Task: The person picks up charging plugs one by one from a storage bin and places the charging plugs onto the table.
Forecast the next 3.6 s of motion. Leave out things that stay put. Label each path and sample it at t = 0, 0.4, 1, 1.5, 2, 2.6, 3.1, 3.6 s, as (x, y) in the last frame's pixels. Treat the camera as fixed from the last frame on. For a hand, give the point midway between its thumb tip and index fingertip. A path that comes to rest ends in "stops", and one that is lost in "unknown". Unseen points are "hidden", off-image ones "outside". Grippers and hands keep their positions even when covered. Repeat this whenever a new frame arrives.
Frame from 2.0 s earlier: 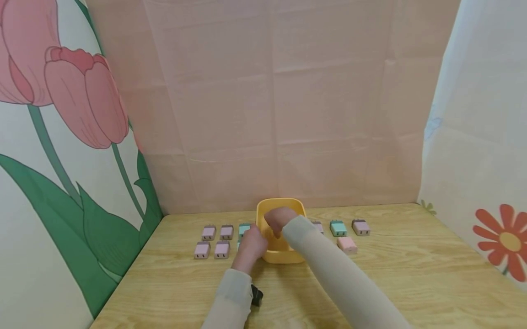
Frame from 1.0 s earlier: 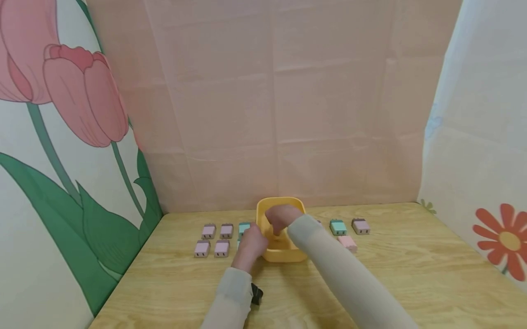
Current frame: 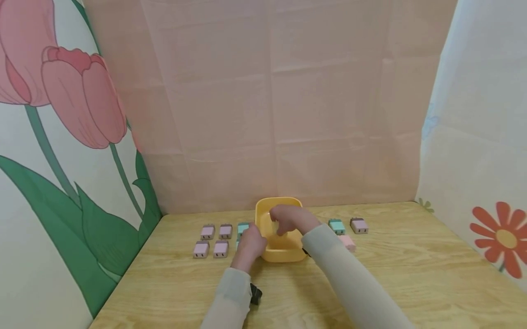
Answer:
pale yellow charging plug: (275, 227) (278, 225) (292, 221) (317, 217) (339, 223) (360, 230) (366, 238) hidden
right hand: (290, 228) (293, 227) (305, 222) (327, 219) (353, 226) (379, 230) (385, 234) unknown

